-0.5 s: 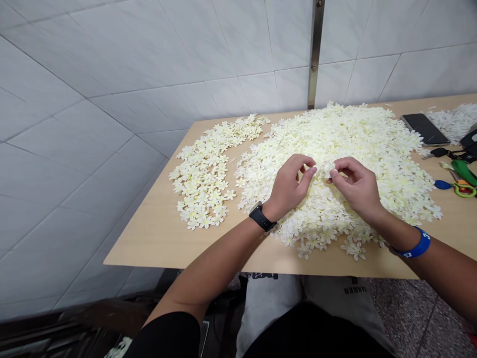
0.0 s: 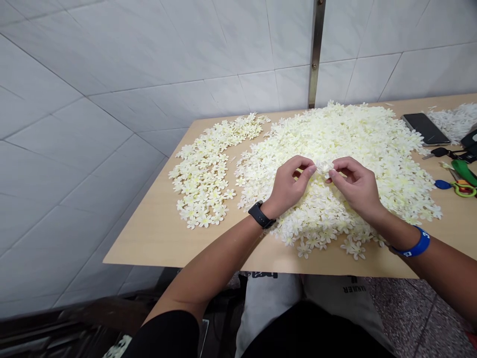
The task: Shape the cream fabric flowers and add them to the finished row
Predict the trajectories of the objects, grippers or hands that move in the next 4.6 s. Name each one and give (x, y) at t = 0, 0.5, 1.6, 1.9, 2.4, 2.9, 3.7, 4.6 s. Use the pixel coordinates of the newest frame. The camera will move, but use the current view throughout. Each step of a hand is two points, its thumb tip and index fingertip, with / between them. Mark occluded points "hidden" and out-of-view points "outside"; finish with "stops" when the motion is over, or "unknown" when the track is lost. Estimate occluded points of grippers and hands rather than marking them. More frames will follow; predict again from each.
left hand: (318, 166)/(313, 172) (322, 170)/(321, 170) (320, 168)/(319, 173) (319, 169)/(320, 175) (323, 170)/(318, 175) (316, 163)/(315, 166) (319, 169)/(326, 167) (334, 180)/(327, 172)
right hand: (329, 172)/(331, 173) (326, 171)/(330, 172) (322, 176)/(326, 177) (321, 178)/(326, 177) (322, 177)/(327, 178) stops

